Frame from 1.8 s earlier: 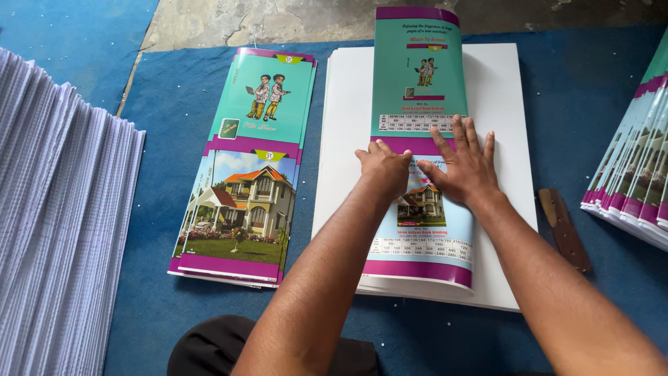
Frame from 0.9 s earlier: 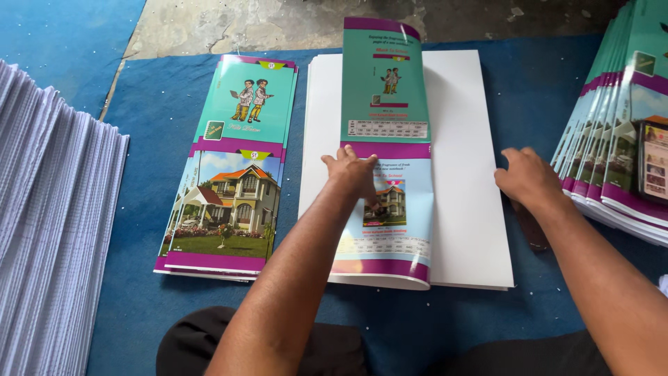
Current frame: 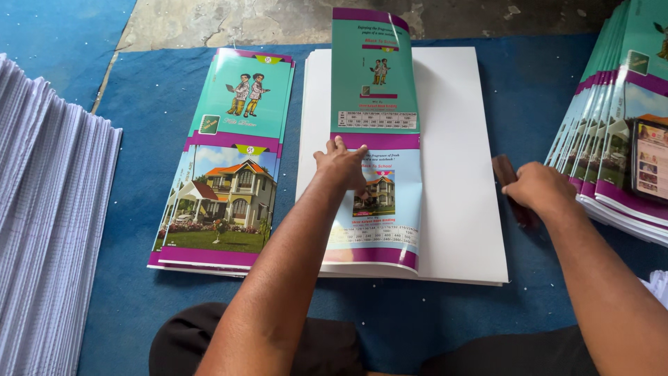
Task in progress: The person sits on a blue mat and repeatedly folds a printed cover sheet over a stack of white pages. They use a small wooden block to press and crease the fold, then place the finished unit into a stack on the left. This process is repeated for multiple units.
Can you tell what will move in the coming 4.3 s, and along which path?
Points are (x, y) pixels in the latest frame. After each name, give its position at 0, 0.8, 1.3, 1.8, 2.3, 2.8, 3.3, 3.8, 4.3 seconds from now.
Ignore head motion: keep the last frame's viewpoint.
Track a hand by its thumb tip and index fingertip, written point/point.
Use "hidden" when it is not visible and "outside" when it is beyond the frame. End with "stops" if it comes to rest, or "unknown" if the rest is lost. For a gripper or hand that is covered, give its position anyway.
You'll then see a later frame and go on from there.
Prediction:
small dark wooden block: (512, 190) (403, 181) (403, 145) (403, 106) (409, 67) (414, 41) (414, 36) (411, 76) (414, 120)
right hand: (505, 190)/(518, 189) (421, 188)/(399, 171) (421, 155)/(402, 140) (418, 118)/(404, 104) (422, 83)/(415, 65) (425, 58)/(428, 40) (424, 55)/(428, 36) (422, 94)/(415, 74) (420, 134)/(410, 113)

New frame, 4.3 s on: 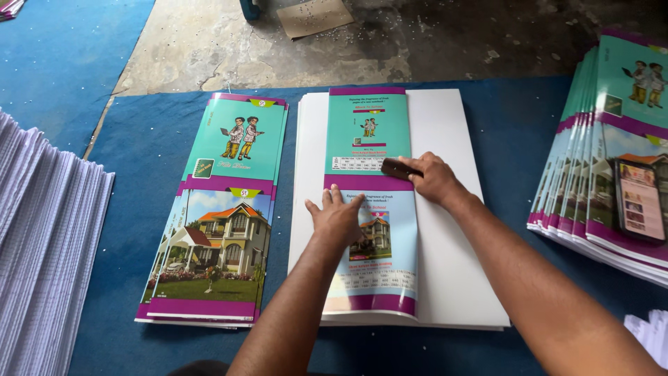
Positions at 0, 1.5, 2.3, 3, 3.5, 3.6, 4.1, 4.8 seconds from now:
teal and purple printed cover sheet: (369, 188) (371, 195) (368, 201) (350, 197) (336, 185) (331, 174) (270, 173) (229, 187)
small dark wooden block: (404, 170) (414, 299) (459, 249) (507, 263) hidden hidden hidden hidden
left hand: (360, 242)/(362, 193) (356, 224)/(356, 198) (418, 255)/(385, 215) (385, 236)/(383, 205) (339, 223)/(340, 188) (323, 216)/(323, 179) (238, 202)/(230, 169) (184, 225)/(187, 206)
right hand: (409, 178)/(399, 158) (430, 304)/(401, 289) (467, 258)/(452, 235) (506, 251)/(515, 234) (475, 249)/(491, 239) (474, 249)/(491, 239) (471, 249)/(489, 236) (471, 247)/(487, 235)

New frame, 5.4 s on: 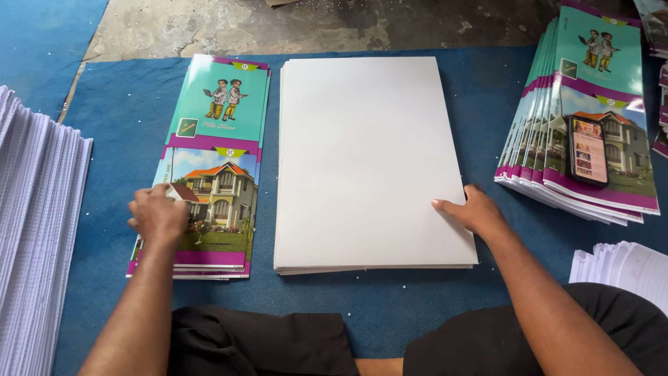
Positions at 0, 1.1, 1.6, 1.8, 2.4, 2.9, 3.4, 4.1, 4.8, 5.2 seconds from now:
teal and purple printed cover sheet: (367, 156) (372, 154) (374, 151) (372, 151) (372, 151) (369, 151) (369, 151) (390, 155) (386, 153) (393, 153)
left hand: (177, 205)/(169, 188) (281, 206)/(270, 198) (281, 209)/(277, 208) (281, 209)/(280, 208) (281, 204)/(278, 201) (283, 217)/(280, 221) (287, 221)/(288, 219) (305, 209)/(301, 199) (314, 206)/(313, 208) (327, 203)/(334, 185)
right hand: (435, 204)/(460, 195) (452, 189)/(456, 179) (459, 181)/(456, 181) (449, 191)/(452, 185) (450, 196)/(442, 190) (450, 194)/(446, 188) (447, 193)/(448, 193) (486, 171)/(489, 163) (450, 160)/(452, 144) (418, 177)/(412, 149)

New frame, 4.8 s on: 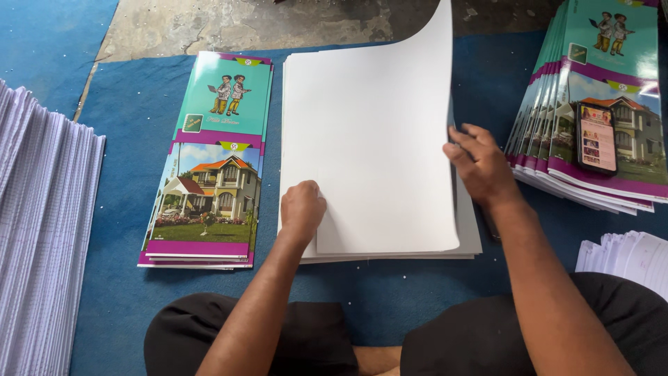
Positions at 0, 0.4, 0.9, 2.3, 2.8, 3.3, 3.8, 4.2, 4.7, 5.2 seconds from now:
teal and purple printed cover sheet: (389, 144) (396, 144) (383, 122) (360, 129) (359, 130) (358, 131) (358, 131) (355, 136) stops
left hand: (316, 197)/(316, 199) (330, 194)/(336, 177) (339, 156)/(338, 172) (328, 176)/(307, 163) (323, 177)/(307, 164) (317, 173)/(314, 159) (342, 178)/(339, 165) (339, 171)/(349, 142) (345, 174)/(347, 149) (337, 181)/(347, 148)
right hand: (449, 148)/(453, 132) (418, 166)/(413, 138) (368, 185)/(363, 155) (359, 153)/(370, 121) (357, 155)/(368, 122) (355, 156)/(366, 122) (353, 156)/(364, 123) (360, 142)/(365, 112) (358, 146)/(366, 120) (362, 148)/(369, 123)

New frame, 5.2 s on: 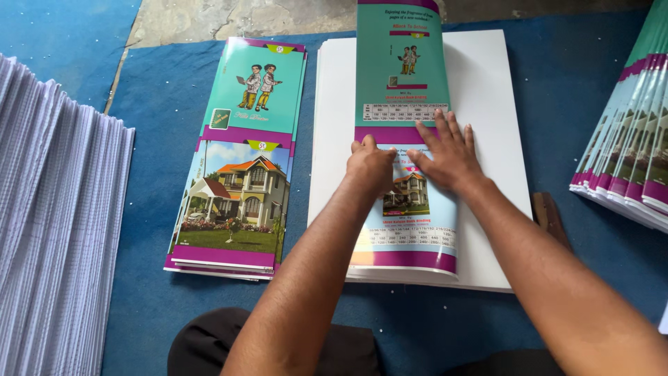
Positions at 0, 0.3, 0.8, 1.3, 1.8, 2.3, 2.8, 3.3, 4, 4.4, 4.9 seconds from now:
small dark wooden block: (549, 220) (549, 220) (579, 245) (584, 240) (516, 198) (465, 200) (453, 121) (447, 55) outside outside (459, 34)
left hand: (381, 190)/(393, 151) (379, 197)/(397, 153) (389, 193)/(402, 166) (391, 200)/(405, 172) (407, 209)/(404, 175) (404, 205)/(399, 169) (407, 204)/(401, 166) (407, 198)/(403, 163) (404, 189)/(401, 165) (403, 188)/(401, 166) (409, 196)/(403, 164)
right hand: (411, 153)/(420, 122) (469, 139)/(470, 117) (553, 217)/(558, 206) (549, 219)/(563, 224) (491, 179)/(478, 161) (465, 197)/(437, 175) (457, 138)/(439, 122) (458, 90)/(444, 72) (464, 39)/(469, 16) (463, 40)/(468, 18) (458, 76)/(453, 52)

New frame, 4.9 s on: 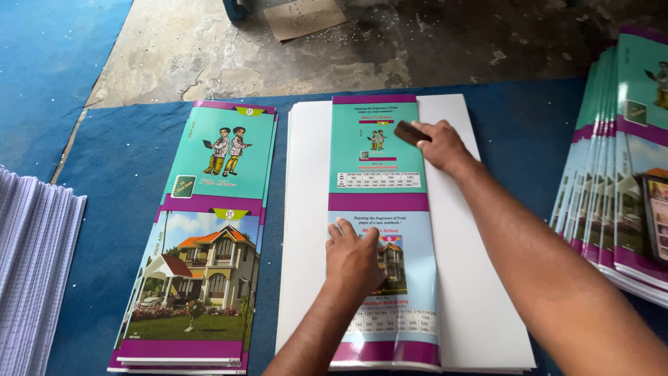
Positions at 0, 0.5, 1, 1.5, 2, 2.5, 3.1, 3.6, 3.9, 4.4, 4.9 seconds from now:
teal and purple printed cover sheet: (379, 211) (380, 212) (380, 212) (380, 209) (380, 211) (379, 212) (379, 212) (381, 215) (379, 217) (369, 213) (361, 207)
small dark wooden block: (415, 136) (416, 174) (420, 213) (426, 246) (434, 285) (438, 326) (443, 350) (498, 273) (535, 285) hidden hidden
left hand: (379, 271)/(371, 237) (382, 272)/(371, 235) (382, 274)/(371, 233) (383, 267)/(370, 233) (379, 267)/(371, 234) (378, 267)/(370, 233) (375, 263)/(370, 239) (435, 281)/(408, 256) (436, 290)/(410, 241) (421, 283)/(416, 243) (398, 275)/(396, 244)
right hand: (420, 145)/(414, 122) (420, 183)/(411, 161) (425, 222)/(414, 199) (435, 257)/(413, 234) (444, 294)/(417, 273) (459, 333)/(425, 316) (465, 351)/(432, 342) (501, 278)/(491, 253) (534, 274)/(543, 258) (486, 272)/(510, 255) (486, 276)/(509, 259)

